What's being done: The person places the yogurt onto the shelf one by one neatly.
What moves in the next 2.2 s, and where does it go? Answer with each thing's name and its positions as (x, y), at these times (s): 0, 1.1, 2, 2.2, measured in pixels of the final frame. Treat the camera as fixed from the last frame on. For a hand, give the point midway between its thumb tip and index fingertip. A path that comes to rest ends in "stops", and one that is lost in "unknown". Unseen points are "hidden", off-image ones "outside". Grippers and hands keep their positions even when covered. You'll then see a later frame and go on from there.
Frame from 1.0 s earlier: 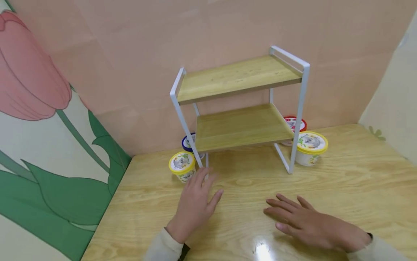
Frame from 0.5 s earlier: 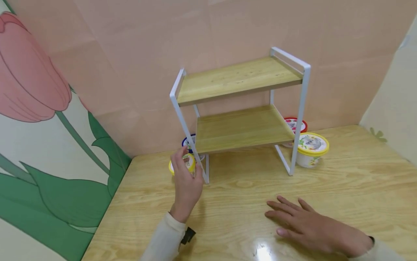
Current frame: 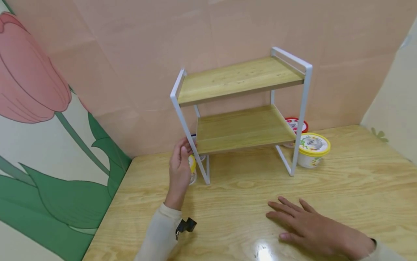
left hand: (195, 142) (205, 145) stops
right hand: (281, 225) (308, 179) (318, 151) (317, 147)

